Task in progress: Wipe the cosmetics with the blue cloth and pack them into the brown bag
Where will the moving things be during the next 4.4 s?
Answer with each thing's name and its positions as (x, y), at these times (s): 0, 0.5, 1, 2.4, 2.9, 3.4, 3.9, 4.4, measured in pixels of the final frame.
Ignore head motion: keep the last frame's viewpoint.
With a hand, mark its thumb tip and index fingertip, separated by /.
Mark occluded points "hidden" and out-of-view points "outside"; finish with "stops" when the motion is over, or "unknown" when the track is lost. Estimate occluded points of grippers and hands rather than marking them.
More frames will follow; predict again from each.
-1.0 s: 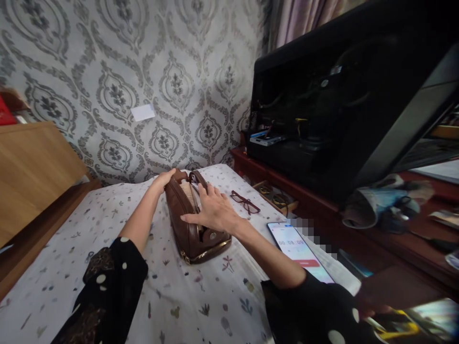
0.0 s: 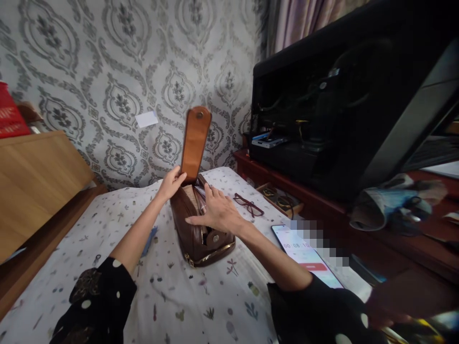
brown leather bag: (199, 224) (201, 221) (198, 219) (197, 214) (195, 215) stops
right hand: (187, 220)/(204, 184) (211, 203)/(208, 187) (192, 228)/(211, 197) (191, 224)/(208, 198) (197, 222)/(212, 197) (198, 221)/(213, 198) (203, 224)/(210, 202) (203, 218)/(212, 197)

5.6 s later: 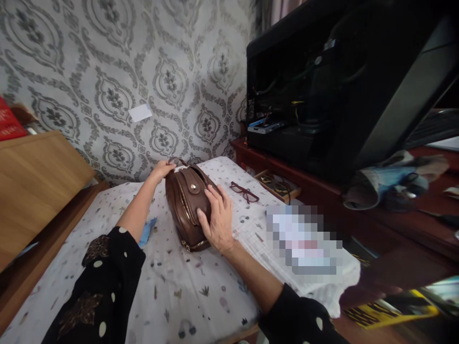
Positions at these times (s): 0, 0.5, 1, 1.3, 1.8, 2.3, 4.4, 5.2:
right hand: (200, 209)/(203, 190) (201, 209)/(201, 191) (209, 208)/(206, 189) (216, 205)/(213, 188) (204, 206)/(206, 186) (204, 205)/(200, 190) (191, 214)/(196, 194) (191, 214)/(199, 193)

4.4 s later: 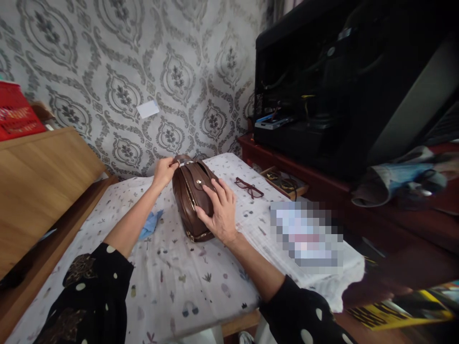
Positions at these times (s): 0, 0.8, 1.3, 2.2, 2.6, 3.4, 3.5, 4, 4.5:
left hand: (179, 164)/(178, 167) (194, 157)/(192, 162) (190, 157)/(188, 160) (182, 174)/(180, 174) (185, 188)/(185, 173) (205, 189)/(203, 174) stops
right hand: (196, 205)/(202, 187) (196, 205)/(204, 186) (197, 204)/(206, 185) (197, 205)/(206, 185) (201, 203)/(211, 182) (208, 200)/(207, 194) (206, 199)/(206, 195) (199, 201)/(206, 193) (198, 200)/(205, 196)

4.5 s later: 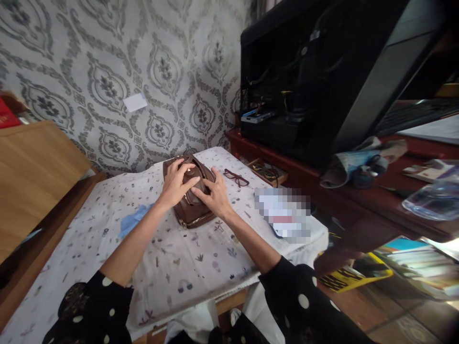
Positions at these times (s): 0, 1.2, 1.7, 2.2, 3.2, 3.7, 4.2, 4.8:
left hand: (195, 177)/(194, 168) (185, 155)/(186, 155) (189, 154)/(188, 161) (172, 162)/(168, 167) (193, 161)/(192, 161) (195, 157)/(191, 164) (182, 163)/(181, 164) (174, 172)/(171, 178)
right hand: (190, 190)/(196, 186) (198, 192)/(200, 178) (199, 191)/(201, 176) (184, 190)/(184, 174) (200, 192)/(199, 183) (198, 192)/(197, 185) (194, 195)/(193, 180) (193, 196)/(188, 184)

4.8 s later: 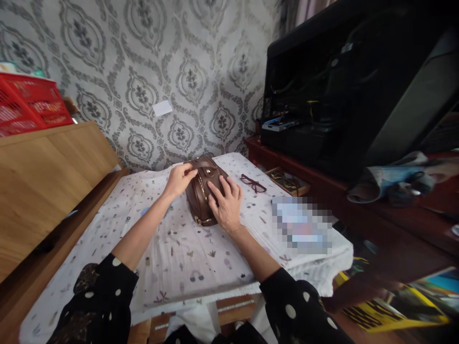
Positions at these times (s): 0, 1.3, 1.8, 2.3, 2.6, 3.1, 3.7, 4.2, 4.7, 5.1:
left hand: (195, 171)/(192, 176) (217, 191)/(220, 179) (218, 190)/(221, 178) (208, 197)/(206, 186) (202, 194)/(200, 183) (196, 173)/(198, 172) (196, 178)/(199, 174) (216, 175)/(217, 167) (215, 168)/(217, 166) (215, 174)/(215, 168)
right hand: (211, 194)/(208, 183) (225, 176)/(224, 173) (225, 186)/(230, 176) (221, 195)/(234, 178) (213, 201)/(216, 184) (213, 202)/(214, 187) (212, 202)/(214, 187) (219, 197)/(233, 181) stops

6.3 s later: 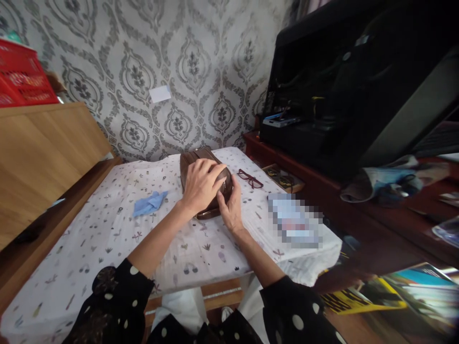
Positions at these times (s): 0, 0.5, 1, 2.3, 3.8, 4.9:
left hand: (222, 177)/(224, 168) (228, 185)/(228, 186) (199, 183)/(204, 183) (222, 190)/(229, 186) (210, 206)/(207, 210) (212, 205)/(216, 186)
right hand: (219, 192)/(232, 175) (220, 193)/(232, 175) (210, 194)/(233, 174) (211, 193)/(235, 174) (221, 190)/(228, 176) (232, 214)/(220, 212)

